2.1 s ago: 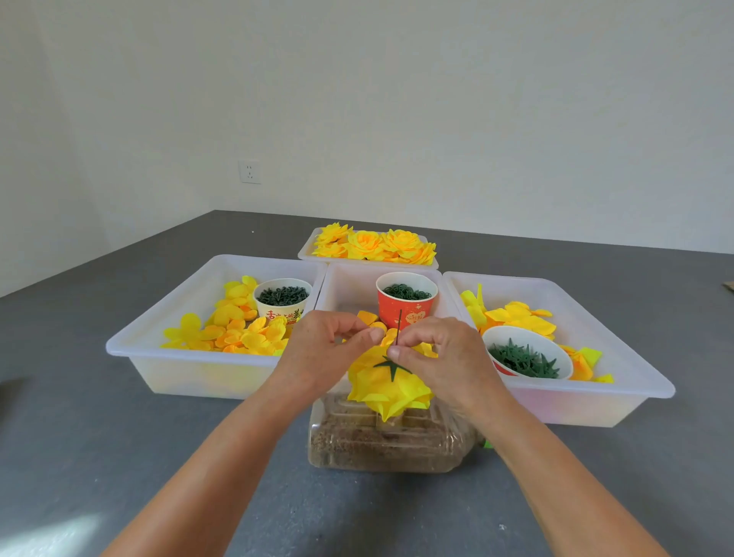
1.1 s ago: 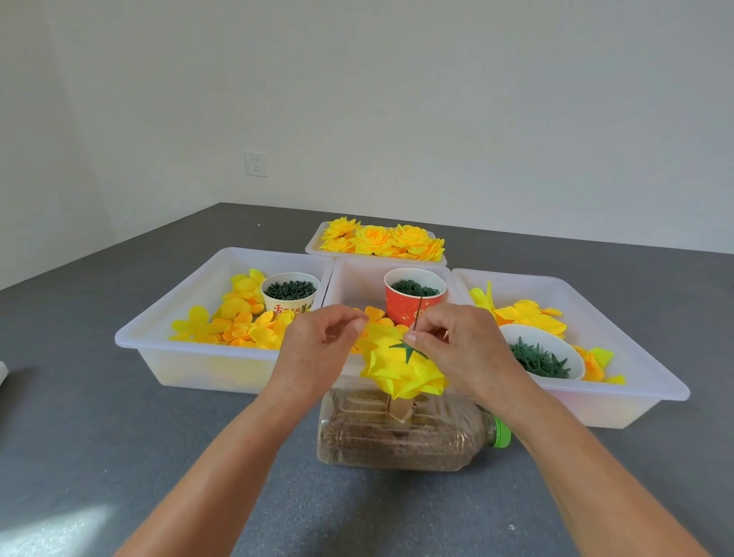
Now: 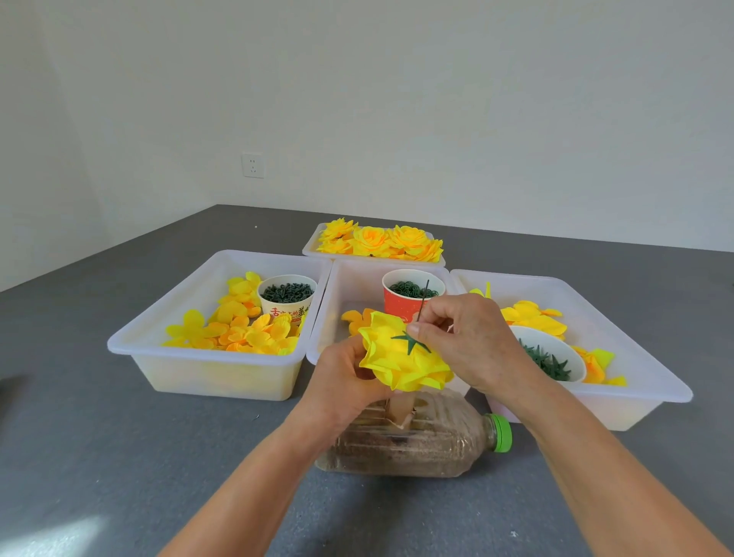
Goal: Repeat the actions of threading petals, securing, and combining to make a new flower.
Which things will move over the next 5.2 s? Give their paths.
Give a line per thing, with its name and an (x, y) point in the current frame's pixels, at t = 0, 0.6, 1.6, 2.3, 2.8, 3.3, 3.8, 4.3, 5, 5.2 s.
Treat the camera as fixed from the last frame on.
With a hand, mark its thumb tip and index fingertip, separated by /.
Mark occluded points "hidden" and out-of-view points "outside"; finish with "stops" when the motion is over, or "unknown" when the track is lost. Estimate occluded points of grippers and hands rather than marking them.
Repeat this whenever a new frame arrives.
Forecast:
yellow fabric rose: (404, 353) (403, 348) (445, 267) (460, 266) (417, 252) (388, 257) (373, 260) (395, 260) (405, 243) (409, 241)
left hand: (407, 386)/(402, 352) (403, 408)/(391, 388) (415, 379)/(414, 377) (409, 338)/(408, 341) (389, 241)/(398, 258) (376, 238)/(383, 236) (369, 237)/(379, 238) (372, 253)/(372, 253) (364, 237)/(373, 256) (364, 244)/(367, 249)
right hand: (405, 325)/(414, 338) (403, 317)/(409, 330) (461, 244)/(464, 254) (448, 283)/(452, 282) (408, 268)/(402, 264) (387, 278)/(384, 271) (374, 279)/(372, 271) (393, 274)/(392, 272) (401, 261)/(400, 266) (404, 262)/(401, 263)

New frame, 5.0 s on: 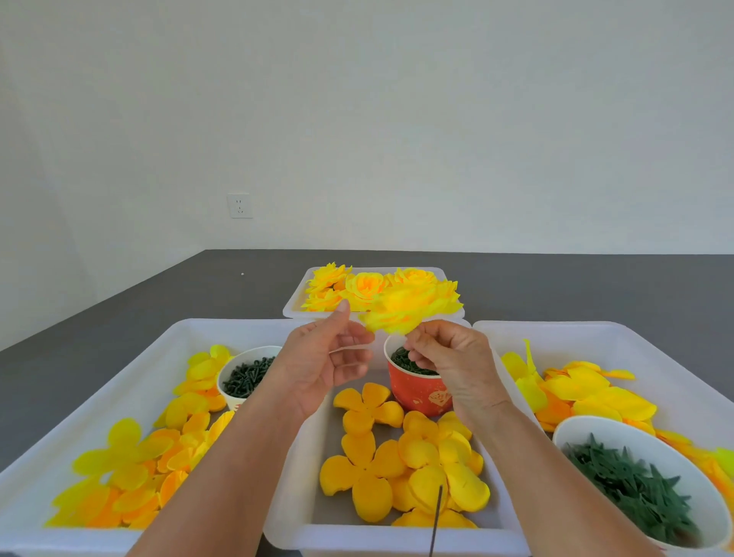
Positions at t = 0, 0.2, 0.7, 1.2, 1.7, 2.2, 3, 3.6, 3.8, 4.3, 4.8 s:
yellow fabric rose: (409, 306) (414, 301) (398, 324) (392, 333) (400, 320) (400, 327) (375, 365) (384, 358) (386, 356) (396, 334) (385, 338)
left hand: (350, 303)/(365, 330) (351, 313)/(355, 321) (386, 339)/(385, 323) (386, 336)/(382, 335) (393, 336)/(375, 320) (339, 324)/(358, 310) (340, 349)/(347, 342) (350, 342)/(346, 357) (352, 335)/(340, 356) (349, 311)/(347, 326) (346, 322)/(359, 331)
right hand: (406, 330)/(405, 341) (410, 331)/(406, 333) (391, 344)/(389, 351) (381, 353)/(384, 358) (394, 335)/(393, 340) (390, 344)/(395, 346) (373, 378)/(372, 374) (380, 363)/(379, 359) (382, 361)/(379, 356) (397, 349)/(397, 362) (382, 357)/(383, 357)

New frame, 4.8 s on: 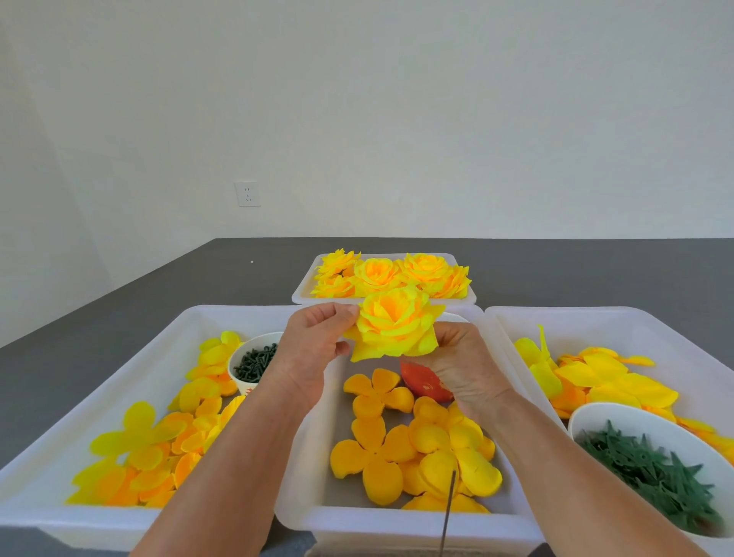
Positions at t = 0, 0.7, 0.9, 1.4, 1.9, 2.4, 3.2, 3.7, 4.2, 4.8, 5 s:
yellow fabric rose: (395, 323) (398, 318) (403, 306) (403, 315) (398, 325) (392, 335) (407, 324) (399, 336) (399, 336) (403, 323) (401, 322)
left hand: (355, 307)/(369, 316) (349, 292)/(365, 308) (335, 286)/(358, 299) (360, 308)/(358, 323) (357, 310)/(368, 307) (354, 311)/(364, 304) (368, 315)/(370, 325) (358, 323)/(363, 324) (360, 326)/(362, 330) (360, 308)/(356, 327) (351, 301)/(353, 320)
right hand: (392, 342)/(393, 342) (394, 339)/(392, 329) (403, 331)/(396, 320) (399, 334)/(402, 327) (398, 338)/(400, 344) (386, 350)/(380, 337) (400, 338)/(405, 345) (388, 346)/(396, 336) (387, 352)/(396, 340) (392, 343)/(396, 324) (389, 346)/(391, 326)

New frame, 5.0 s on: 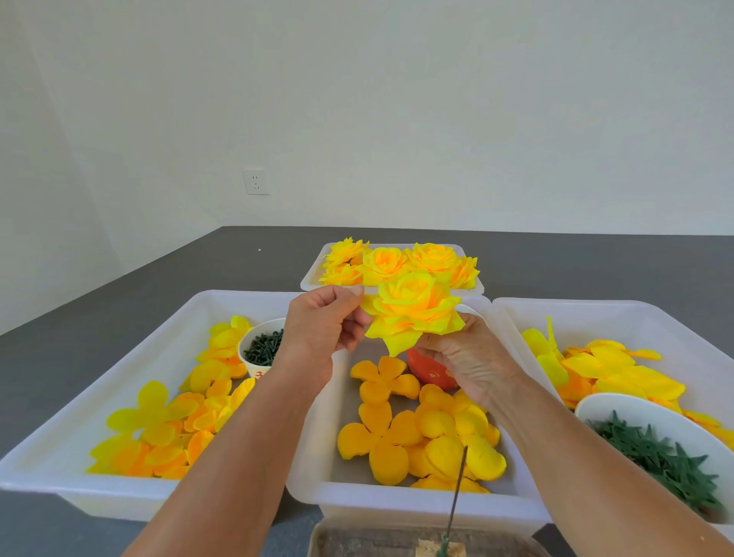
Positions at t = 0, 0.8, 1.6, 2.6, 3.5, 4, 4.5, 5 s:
yellow fabric rose: (411, 309) (416, 310) (412, 318) (410, 330) (394, 331) (392, 322) (405, 243) (405, 217)
left hand: (362, 287)/(363, 305) (379, 324)/(377, 323) (380, 320)/(379, 322) (380, 301)/(383, 310) (366, 303)/(366, 311) (356, 295)/(361, 301) (360, 296)/(363, 291) (372, 301)/(383, 302)
right hand: (399, 332)/(400, 313) (408, 324)/(415, 325) (406, 331)/(407, 334) (402, 333)/(408, 318) (415, 324)/(406, 324) (408, 330)/(405, 331) (428, 257)/(424, 254) (419, 232)/(419, 229)

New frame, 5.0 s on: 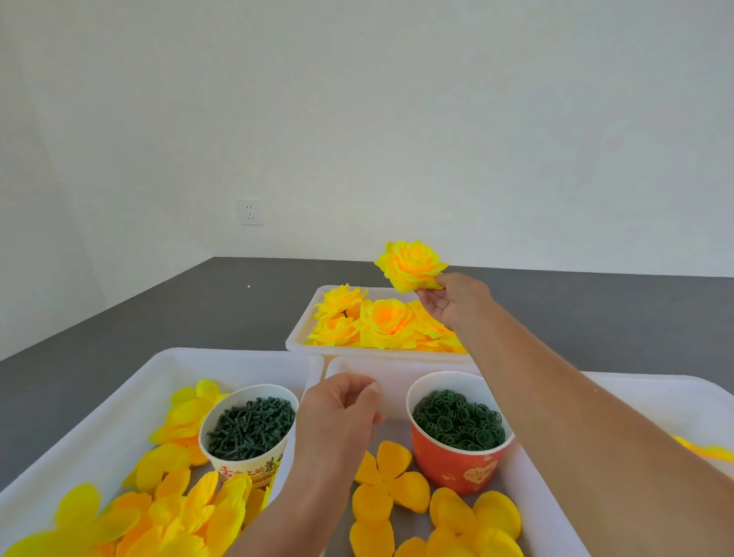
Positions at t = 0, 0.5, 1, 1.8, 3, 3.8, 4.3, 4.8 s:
yellow fabric rose: (411, 265) (385, 255) (379, 281) (405, 299) stops
left hand: (371, 383)/(384, 388) (368, 394)/(381, 404) (377, 397)/(388, 410) (365, 406)/(379, 419) (274, 444)/(295, 433) (170, 522)/(171, 534) (205, 519)/(213, 500) (197, 462)/(188, 440)
right hand: (426, 284)/(426, 278) (410, 242)/(401, 259) (398, 281)/(395, 285) (403, 360)/(392, 363) (344, 465)/(333, 476) (219, 454)/(208, 459) (239, 458)/(222, 458) (222, 452)/(214, 464)

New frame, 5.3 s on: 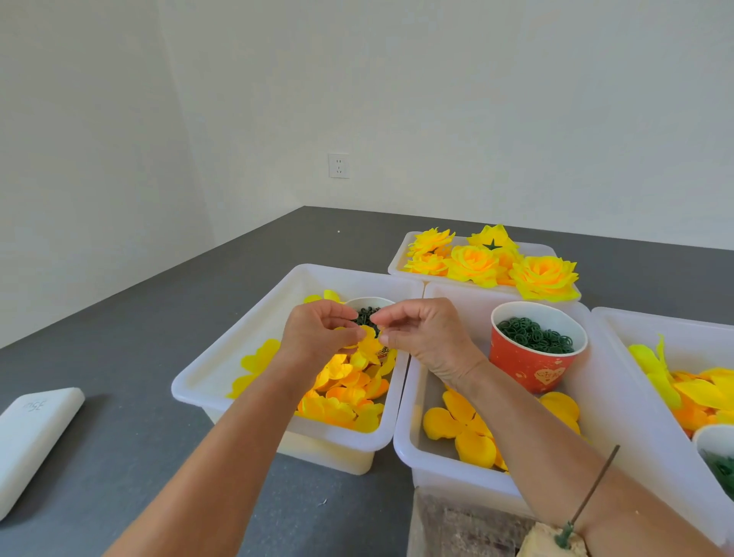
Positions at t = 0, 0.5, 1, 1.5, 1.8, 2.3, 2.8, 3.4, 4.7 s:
yellow four-lobed petal piece: (362, 341) (369, 315) (367, 330) (361, 329) (370, 325) (379, 331) (376, 328) (372, 309) (370, 330)
left hand: (365, 330)/(356, 315) (364, 308)/(359, 289) (373, 315)/(368, 316) (366, 296)/(357, 317) (373, 307)/(375, 316) (374, 307)/(376, 323) (384, 313)/(375, 320) (369, 305)/(368, 309) (380, 313)/(389, 316)
right hand: (379, 339)/(372, 317) (381, 324)/(380, 319) (383, 319)/(388, 322) (387, 303)/(387, 321) (385, 308)/(382, 310) (383, 310)/(379, 320) (383, 307)/(381, 316) (387, 310)/(387, 317) (384, 307)/(394, 318)

